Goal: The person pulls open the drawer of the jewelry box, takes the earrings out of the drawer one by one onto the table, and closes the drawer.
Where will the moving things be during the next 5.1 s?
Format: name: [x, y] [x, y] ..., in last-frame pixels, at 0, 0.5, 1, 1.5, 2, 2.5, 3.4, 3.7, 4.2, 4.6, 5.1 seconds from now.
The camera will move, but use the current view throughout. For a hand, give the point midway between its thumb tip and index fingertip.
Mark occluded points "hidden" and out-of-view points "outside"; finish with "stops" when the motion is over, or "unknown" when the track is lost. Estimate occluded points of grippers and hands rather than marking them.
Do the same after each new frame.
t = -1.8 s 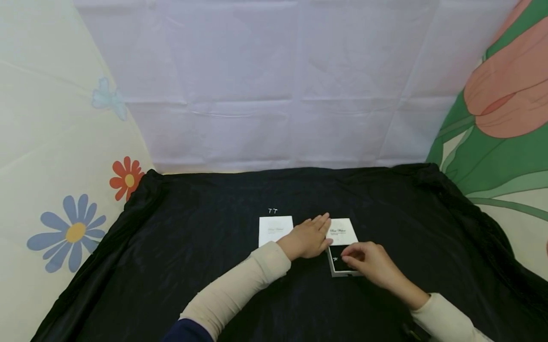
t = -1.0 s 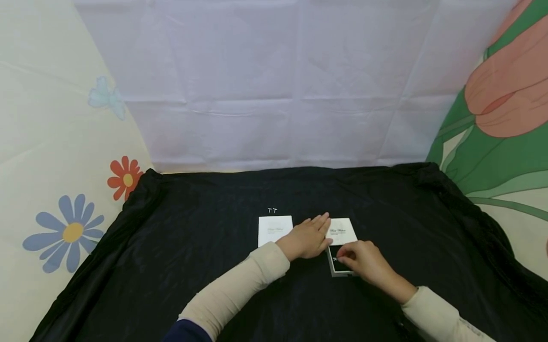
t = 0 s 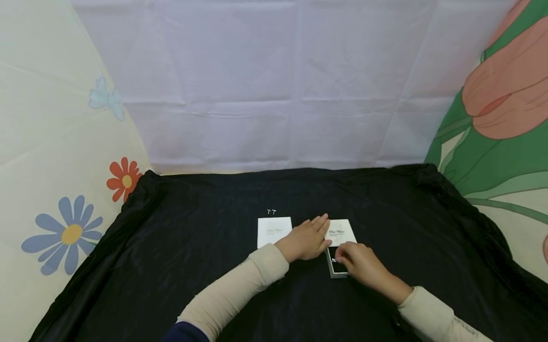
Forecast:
small silver stud earring: [334, 260] [334, 260] [336, 257] [343, 221] [336, 203] [327, 204] [322, 212] stops
right hand: [342, 263] [341, 263] [342, 259] [350, 222] [344, 204] [334, 204] [329, 211] stops

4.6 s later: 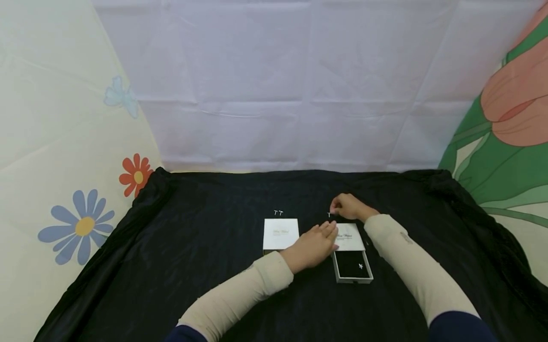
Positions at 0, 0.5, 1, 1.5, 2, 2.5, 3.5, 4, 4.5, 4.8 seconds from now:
right hand: [336, 213] [336, 213] [336, 213] [346, 217] [364, 229] [367, 253] [366, 270] stops

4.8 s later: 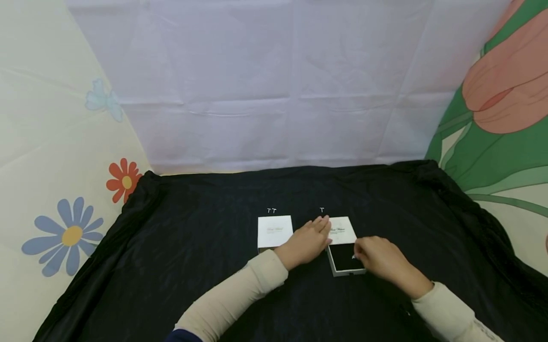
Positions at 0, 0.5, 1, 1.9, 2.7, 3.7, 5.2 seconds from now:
small silver stud earring: [354, 256] [352, 256] [353, 256] [349, 254] [343, 227] [335, 204] [328, 208]
right hand: [361, 260] [362, 260] [359, 261] [356, 257] [349, 229] [341, 204] [334, 207]

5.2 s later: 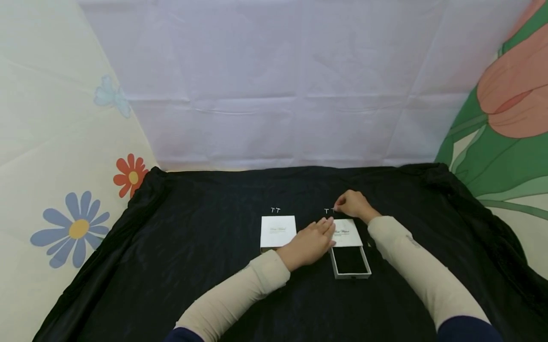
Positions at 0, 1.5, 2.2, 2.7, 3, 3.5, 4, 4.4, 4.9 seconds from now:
right hand: [339, 209] [341, 210] [342, 210] [357, 207] [368, 223] [378, 258] [374, 288] [364, 292] [356, 289]

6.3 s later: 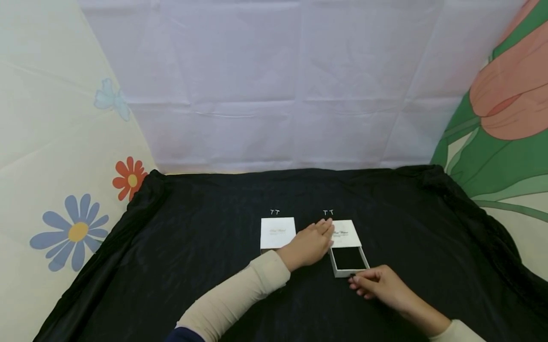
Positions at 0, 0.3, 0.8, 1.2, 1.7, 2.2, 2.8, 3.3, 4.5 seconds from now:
right hand: [356, 285] [356, 285] [356, 284] [354, 282] [354, 278] [353, 276] [352, 273] [351, 269] unknown

